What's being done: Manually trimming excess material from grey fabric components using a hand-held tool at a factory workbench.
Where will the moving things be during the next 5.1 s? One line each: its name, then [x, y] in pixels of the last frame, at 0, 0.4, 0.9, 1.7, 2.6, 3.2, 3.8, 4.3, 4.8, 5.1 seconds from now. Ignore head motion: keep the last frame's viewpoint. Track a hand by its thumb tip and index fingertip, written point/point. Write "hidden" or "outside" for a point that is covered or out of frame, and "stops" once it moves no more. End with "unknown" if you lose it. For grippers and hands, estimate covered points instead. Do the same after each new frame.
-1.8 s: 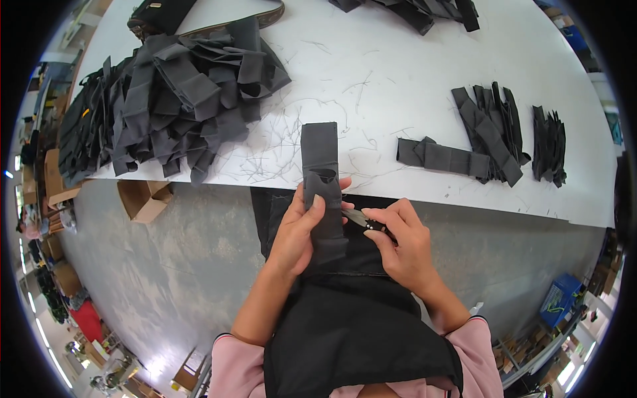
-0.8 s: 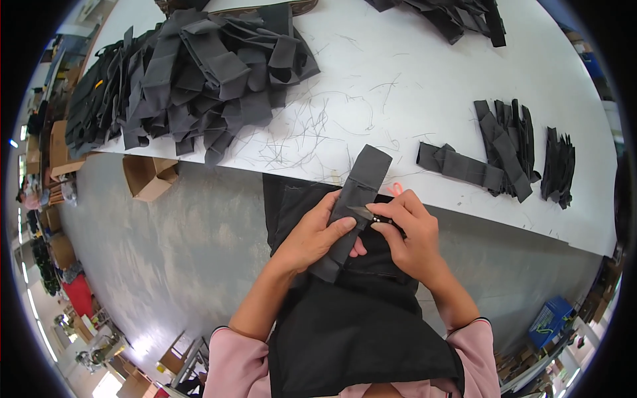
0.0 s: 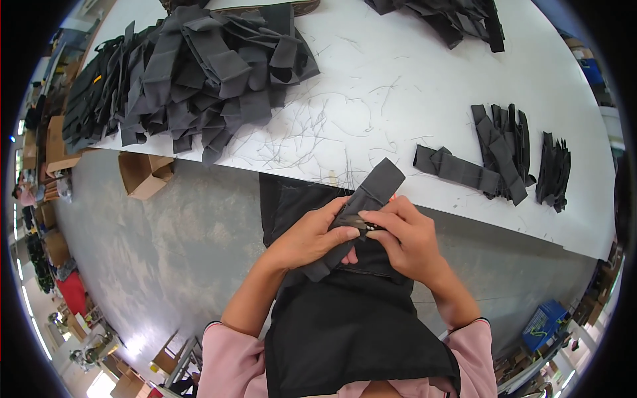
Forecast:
grey fabric strip: [353, 214] [350, 201] [335, 183] [329, 169] [337, 172] [338, 165] [350, 182] [351, 181] [349, 175] [352, 170]
thread snips with orange loop: [364, 226] [384, 224] [372, 223] [393, 226] [378, 243] [350, 241] [357, 251] [362, 250] [369, 257] [381, 234]
left hand: [356, 229]/[363, 207] [352, 214]/[354, 194] [329, 176]/[343, 171] [324, 162]/[335, 155] [332, 157]/[341, 154] [334, 155]/[341, 152] [346, 166]/[353, 161] [347, 165]/[353, 160] [346, 161]/[352, 157] [344, 157]/[355, 150]
right hand: [375, 230]/[368, 214] [386, 228]/[383, 211] [373, 233]/[373, 214] [365, 230]/[374, 218] [373, 249]/[371, 235] [356, 247]/[353, 234] [365, 257]/[361, 244] [370, 259]/[365, 247] [376, 261]/[371, 245] [370, 239]/[364, 228]

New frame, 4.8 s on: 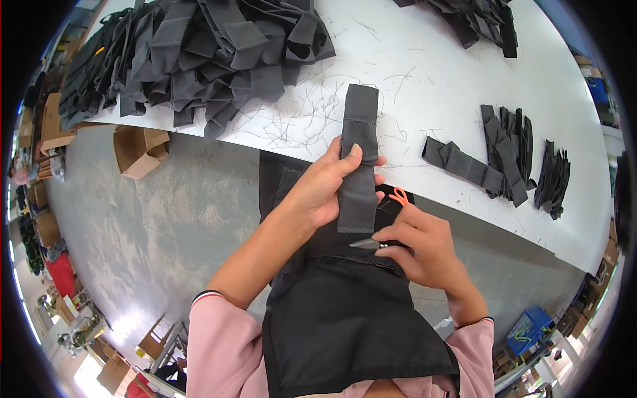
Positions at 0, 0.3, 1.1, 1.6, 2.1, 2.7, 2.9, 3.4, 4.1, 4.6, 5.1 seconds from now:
grey fabric strip: [360, 159] [365, 154] [352, 164] [352, 163] [358, 171] [357, 167] [360, 166] [357, 169] [354, 168] [362, 193] [377, 204]
thread snips with orange loop: [377, 245] [390, 221] [385, 218] [391, 226] [385, 223] [383, 226] [366, 225] [364, 226] [386, 231] [393, 190] [379, 153]
left hand: [359, 144]/[364, 141] [359, 139]/[368, 134] [350, 140]/[357, 135] [353, 143]/[354, 130] [361, 152]/[359, 136] [359, 152]/[354, 134] [357, 151]/[356, 136] [353, 155]/[354, 141] [347, 149]/[354, 142] [362, 209]/[348, 162] [382, 222]/[380, 183]
right hand: [383, 250]/[381, 232] [377, 226]/[375, 214] [381, 225]/[389, 207] [392, 232]/[396, 215] [386, 229]/[391, 213] [384, 234]/[389, 217] [371, 231]/[375, 215] [364, 233]/[371, 219] [380, 233]/[391, 215] [386, 183]/[387, 167] [368, 161]/[361, 163]

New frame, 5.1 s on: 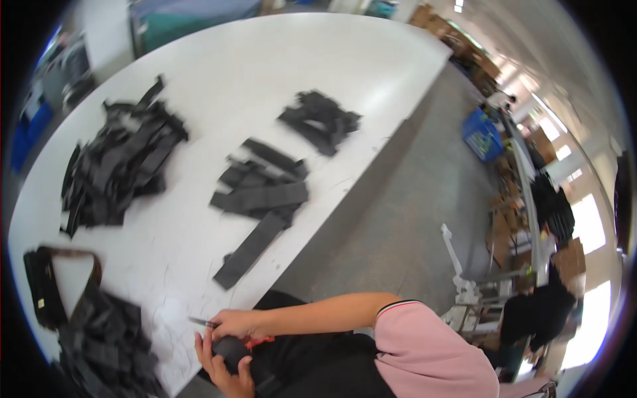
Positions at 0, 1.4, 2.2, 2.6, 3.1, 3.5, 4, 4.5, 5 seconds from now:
grey fabric strip: [232, 353] [221, 358] [229, 364] [218, 358] [205, 336] stops
thread snips with orange loop: [209, 323] [239, 339] [235, 348] [254, 349] [237, 331] [221, 323] [228, 332] [232, 333] [226, 340]
left hand: [246, 356]/[219, 344] [225, 356]/[212, 342] [241, 363]/[228, 353] [190, 338]/[200, 335] [210, 352]/[199, 339] [219, 347]/[217, 344] [212, 344]/[213, 344] [216, 345]/[217, 345] [225, 342]/[221, 344]
right hand: [209, 336]/[212, 338] [244, 342]/[234, 334] [241, 349]/[228, 342] [255, 359]/[238, 347] [234, 345]/[226, 342] [223, 334]/[220, 326] [235, 332]/[221, 325] [237, 334]/[225, 327] [234, 341]/[216, 333]

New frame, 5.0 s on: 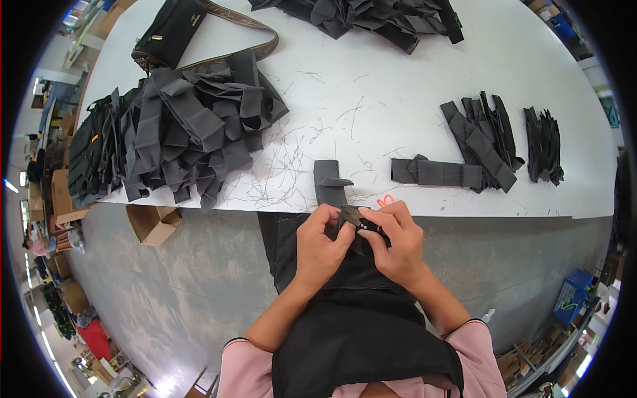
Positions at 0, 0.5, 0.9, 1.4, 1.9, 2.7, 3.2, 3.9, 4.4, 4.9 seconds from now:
grey fabric strip: [335, 203] [339, 207] [341, 219] [335, 215] [340, 219] [344, 226] [347, 229] [349, 232] stops
thread snips with orange loop: [362, 224] [384, 222] [362, 233] [380, 210] [377, 234] [366, 244] [375, 243] [373, 235] [373, 248] [371, 247]
left hand: [350, 221]/[342, 219] [346, 217]/[340, 222] [333, 206]/[330, 223] [333, 202]/[342, 203] [335, 203]/[340, 197] [342, 208]/[345, 209] [345, 212]/[351, 212] [350, 214]/[354, 216] stops
right hand: [364, 230]/[366, 211] [372, 228]/[377, 207] [356, 230]/[352, 211] [367, 220]/[373, 205] [371, 243]/[371, 226] [372, 250]/[371, 236] [370, 251]/[372, 237] [375, 248]/[377, 237] [371, 255]/[379, 240] [368, 256]/[376, 242]

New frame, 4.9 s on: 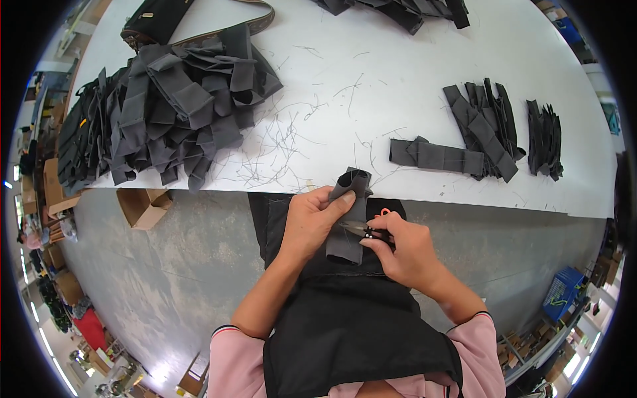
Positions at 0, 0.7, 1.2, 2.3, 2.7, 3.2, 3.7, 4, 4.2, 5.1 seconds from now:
grey fabric strip: [349, 214] [342, 209] [338, 204] [113, 118] stops
thread snips with orange loop: [368, 232] [382, 230] [380, 226] [443, 156] [398, 167] [391, 176] [361, 172] [367, 171] [374, 178] [367, 195]
grey fabric strip: [437, 157] [437, 157] [437, 157] [428, 152] [377, 131] [348, 141] [342, 158] [347, 162] [345, 177] [333, 215]
left hand: [350, 195]/[354, 195] [342, 189]/[348, 187] [337, 183]/[347, 189] [91, 112]/[76, 104] [363, 184]/[348, 143] [362, 182]/[327, 144] [339, 183]/[335, 167] [344, 187]/[334, 174] [337, 189]/[333, 171] [323, 175]/[339, 199]
right hand: [365, 241]/[374, 226] [378, 237]/[390, 224] [372, 234]/[382, 219] [444, 173]/[449, 146] [383, 166]/[404, 144] [370, 179]/[361, 173] [358, 179]/[367, 159] [363, 182]/[372, 155] [371, 182]/[366, 154] [385, 209]/[375, 192]

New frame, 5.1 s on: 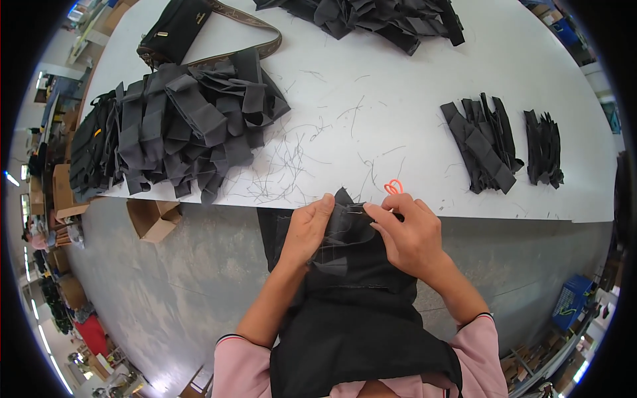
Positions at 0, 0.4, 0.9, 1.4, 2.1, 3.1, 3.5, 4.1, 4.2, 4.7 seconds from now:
thread snips with orange loop: [366, 210] [381, 237] [376, 231] [378, 233] [364, 239] [364, 244] [391, 240] [378, 213] [388, 218] [364, 231]
grey fabric strip: [336, 229] [339, 244] [343, 241] [342, 241] [339, 250] [343, 253] [351, 228] [343, 195] [334, 193] [333, 192]
left hand: [327, 192]/[342, 214] [339, 204]/[348, 229] [341, 201]/[352, 228] [340, 202]/[350, 226] [349, 211]/[354, 235] [355, 214]/[359, 241] [346, 209]/[351, 216] [353, 235]/[346, 201] [350, 230]/[339, 198] [347, 227]/[331, 201]
right hand: [384, 222]/[374, 207] [380, 244]/[370, 228] [383, 239]/[376, 222] [384, 239]/[378, 225] [378, 244]/[373, 237] [378, 246]/[369, 237] [383, 246]/[378, 226] [369, 219]/[372, 205] [380, 226]/[383, 209] [372, 241]/[371, 223]

